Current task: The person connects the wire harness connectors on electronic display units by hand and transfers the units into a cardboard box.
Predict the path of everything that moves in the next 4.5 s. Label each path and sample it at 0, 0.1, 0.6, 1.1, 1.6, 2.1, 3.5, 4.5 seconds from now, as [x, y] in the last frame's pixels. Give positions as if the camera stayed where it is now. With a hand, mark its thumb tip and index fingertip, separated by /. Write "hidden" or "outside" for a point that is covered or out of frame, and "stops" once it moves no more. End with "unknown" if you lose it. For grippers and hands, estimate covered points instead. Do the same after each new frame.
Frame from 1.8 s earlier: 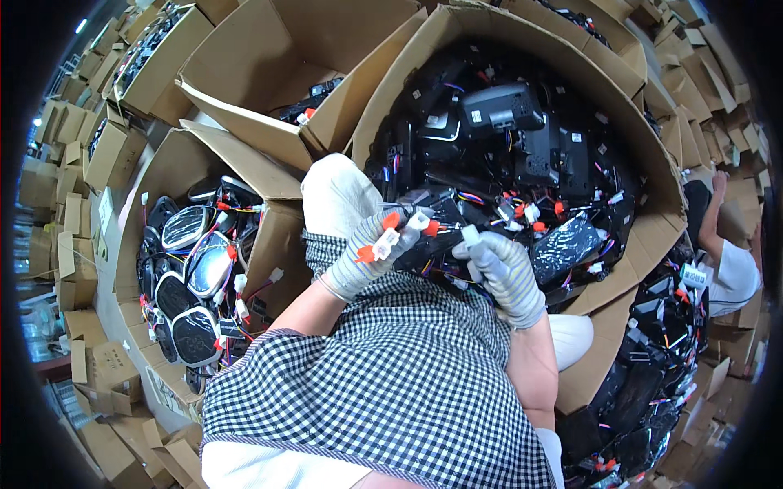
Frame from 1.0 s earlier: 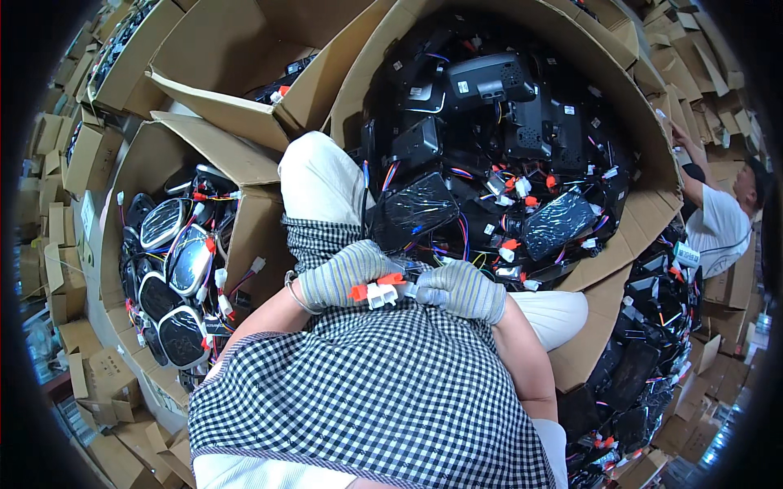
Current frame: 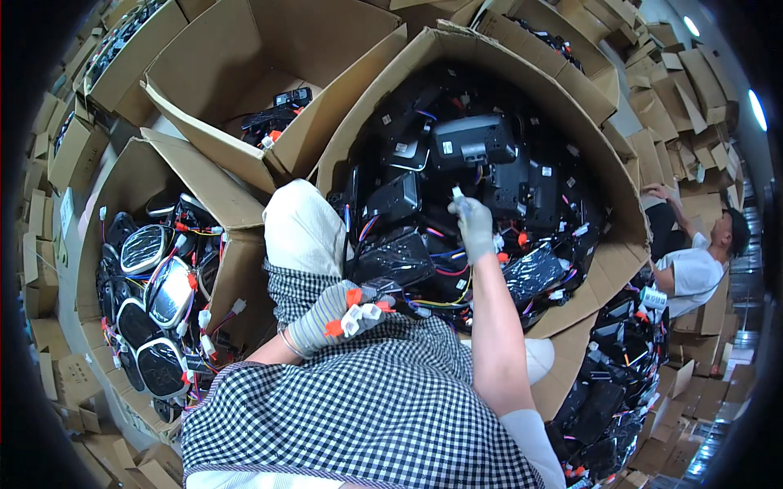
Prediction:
white test plug with colored wires: [458, 194] [477, 199] [405, 259] [409, 272] [413, 286] [418, 300] [483, 198] [423, 162]
bunch of wired black display units: [382, 279] [381, 278] [353, 276] [351, 280] [375, 271] [385, 289] [388, 281] [361, 262]
long black display unit: [473, 141] [473, 141] [401, 213] [370, 209] [373, 204] [372, 211] [375, 205] [358, 197]
left hand: [365, 304]/[380, 297] [366, 317]/[379, 297] [351, 263]/[357, 237] [354, 269]/[364, 246] [363, 265]/[393, 266] [387, 301]/[407, 276] [369, 294]/[390, 288] [345, 253]/[367, 258]
right hand: [459, 202]/[454, 208] [480, 207]/[471, 215] [422, 261]/[423, 253] [412, 283]/[406, 280] [379, 327]/[378, 320] [434, 305]/[424, 328] [485, 198]/[471, 196] [420, 171]/[416, 173]

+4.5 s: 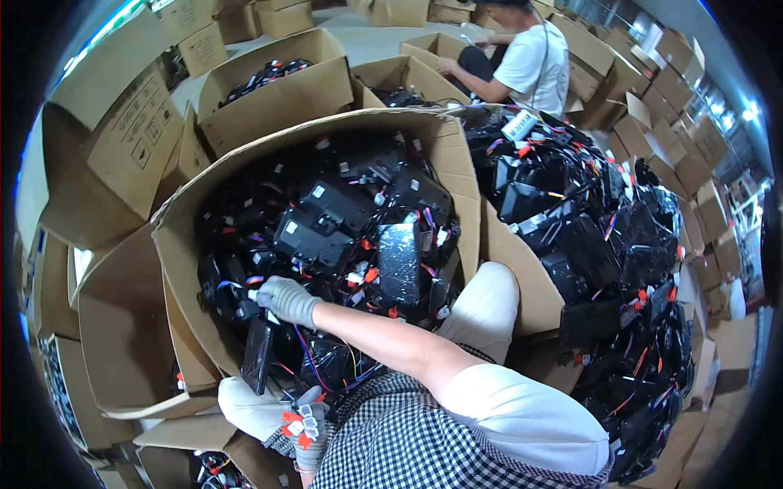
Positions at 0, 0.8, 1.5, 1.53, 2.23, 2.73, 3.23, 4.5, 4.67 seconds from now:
white test plug with colored wires: [253, 295] [288, 349] [334, 407] [339, 409] [354, 425] [305, 278] [281, 370] [324, 381] [330, 375]
bunch of wired black display units: [306, 385] [297, 390] [310, 389] [311, 391] [323, 393] [316, 389] [298, 406] [308, 386] [305, 387]
black display unit with speaker grille: hidden [230, 306] [230, 306] [230, 306] [230, 306] [230, 306] [249, 313] [275, 298] [272, 299]
left hand: [290, 393]/[307, 379] [281, 397]/[273, 368] [324, 413]/[319, 399] [328, 414]/[322, 401] [352, 430]/[346, 428] [306, 418]/[335, 410] [309, 417]/[308, 411] [328, 403]/[309, 385] [329, 397]/[302, 384]
right hand: [258, 302]/[260, 304] [355, 420]/[356, 415] [340, 406]/[346, 395] [343, 408]/[348, 398] [359, 423]/[363, 421] [305, 282]/[303, 283] [293, 367]/[291, 362] [327, 365]/[330, 384] [335, 363]/[336, 381]

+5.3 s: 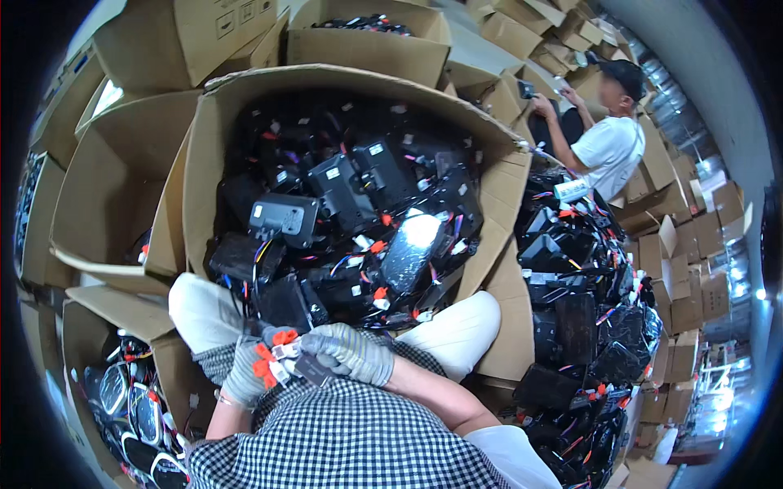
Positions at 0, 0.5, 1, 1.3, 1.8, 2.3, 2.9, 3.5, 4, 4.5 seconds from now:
white test plug with colored wires: [294, 350] [305, 344] [309, 347] [297, 353] [323, 348] [350, 344] [340, 342] [335, 335] [359, 335] [362, 311]
bunch of wired black display units: [284, 318] [286, 312] [273, 314] [271, 308] [256, 314] [141, 298] [126, 214] [151, 232] stops
long black display unit: [245, 257] [247, 257] [239, 271] [255, 260] [242, 268] hidden hidden hidden hidden hidden
black display unit with speaker grille: [284, 219] [285, 217] [223, 219] [202, 239] [201, 239] hidden hidden hidden hidden hidden
black display unit with wire harness: hidden hidden hidden hidden hidden hidden [303, 239] [303, 239] [318, 246] hidden
left hand: [274, 340]/[295, 335] [293, 343]/[301, 326] [301, 347]/[307, 327] [302, 352]/[308, 341] [260, 316]/[267, 301] unknown
right hand: [305, 340]/[304, 355] [317, 330]/[318, 347] [259, 273]/[247, 256] [300, 345]/[299, 320] [324, 359]/[340, 364] [356, 354]/[352, 359] [347, 351]/[341, 356] [341, 342]/[335, 350] [369, 344]/[357, 350] [369, 312]/[357, 328]

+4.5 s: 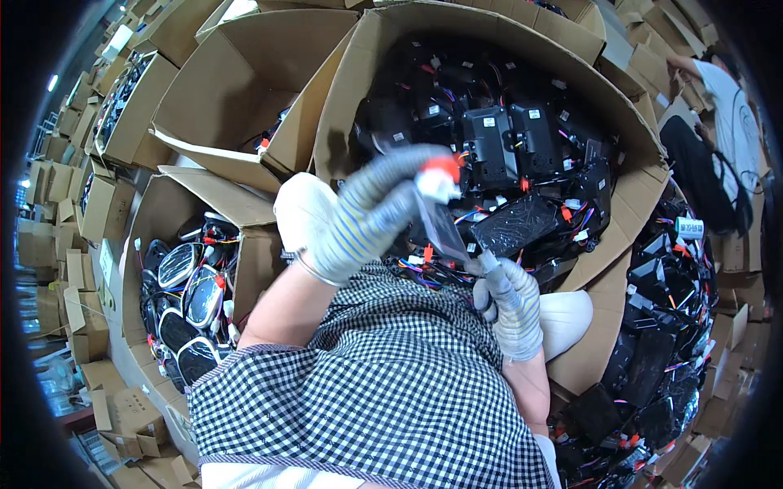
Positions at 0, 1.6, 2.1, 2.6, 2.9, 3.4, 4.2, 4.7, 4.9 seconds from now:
white test plug with colored wires: [487, 260] [415, 288] [436, 194] [472, 171] [496, 156] hidden hidden [440, 228] [464, 232]
black display unit with wire harness: [489, 147] [489, 147] [489, 147] [489, 147] [481, 164] hidden hidden [428, 187] [436, 191]
left hand: [420, 201]/[437, 156] [403, 278]/[403, 278] [380, 246]/[387, 250] [413, 286]/[409, 269] [402, 269]/[406, 262] [425, 200]/[448, 205] [387, 251]/[425, 243] [348, 193]/[361, 176] [380, 201]/[383, 191]
right hand: [497, 263]/[473, 277] [421, 293]/[422, 294] [445, 202]/[447, 198] [460, 181]/[464, 166] [503, 160]/[507, 166] [483, 289]/[489, 279] [532, 195]/[534, 175] [437, 231]/[442, 221] [462, 236]/[450, 241]

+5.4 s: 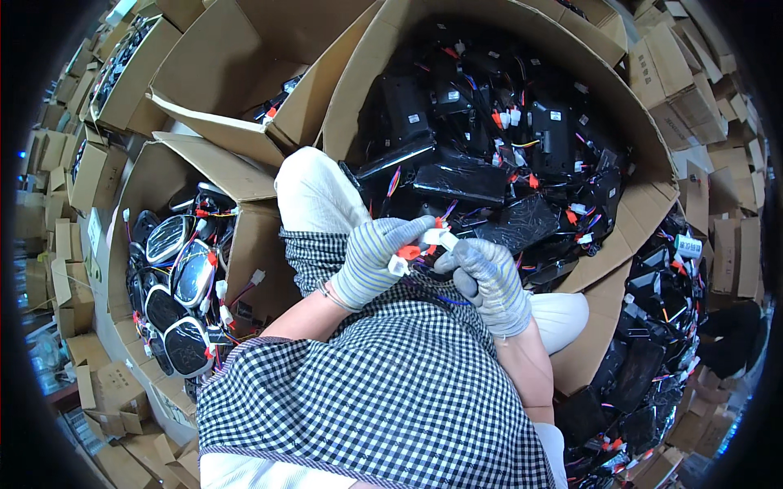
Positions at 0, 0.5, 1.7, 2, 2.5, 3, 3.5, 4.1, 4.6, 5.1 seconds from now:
white test plug with colored wires: [448, 241] [436, 271] [476, 145] [450, 231] [485, 213] [450, 265] [447, 275] [460, 273] [448, 289] [483, 214]
black display unit with wire harness: [551, 137] [551, 137] [524, 138] [481, 174] [496, 192] [496, 190] [466, 182] [464, 200] [462, 202] [455, 191]
left hand: [420, 250]/[427, 219] [415, 280]/[427, 259] [418, 247]/[427, 234] [425, 176]/[438, 169] [423, 200]/[435, 194] [446, 259]/[441, 259] [439, 285]/[444, 274] [439, 276]/[441, 269] [436, 294]/[436, 286] [426, 290]/[425, 276]
right hand: [465, 243]/[445, 266] [449, 269]/[430, 284] [480, 155]/[480, 158] [455, 237]/[461, 237] [492, 221]/[481, 220] [471, 273]/[463, 260] [490, 184]/[495, 176] [475, 278]/[470, 268] [456, 299]/[456, 297] [490, 228]/[482, 225]

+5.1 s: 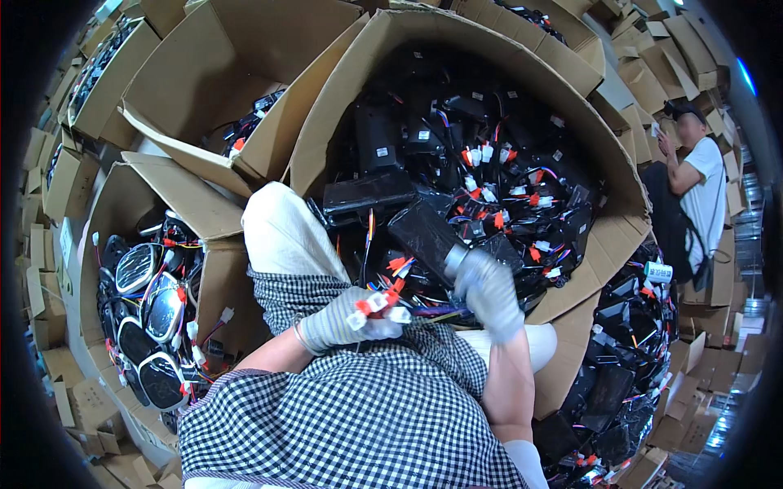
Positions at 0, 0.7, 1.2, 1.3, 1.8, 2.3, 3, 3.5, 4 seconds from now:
white test plug with colored wires: [455, 258] [449, 182] [398, 182] [400, 184] [426, 243] [455, 314] [422, 310] [420, 304] [394, 312]
black display unit with wire harness: [368, 193] [373, 189] [369, 201] [363, 199] [360, 205] [360, 209] [358, 210] [355, 209] [353, 204]
black display unit with speaker grille: [378, 138] [378, 138] [378, 138] [385, 139] [391, 149] [385, 178] [380, 177] stops
left hand: [397, 333]/[396, 319] [392, 319]/[398, 309] [378, 313]/[388, 307] [369, 305]/[377, 289] [414, 309]/[438, 293] [397, 303]/[408, 289] [375, 319]/[386, 297] [372, 296]/[383, 277] [381, 319]/[389, 302]
right hand: [461, 272]/[454, 269] [449, 183]/[463, 178] [409, 193]/[404, 191] [412, 202]/[406, 195] [429, 321]/[418, 316] [464, 320]/[443, 321] [426, 318]/[421, 309] [435, 304]/[409, 321] [409, 305]/[397, 320]

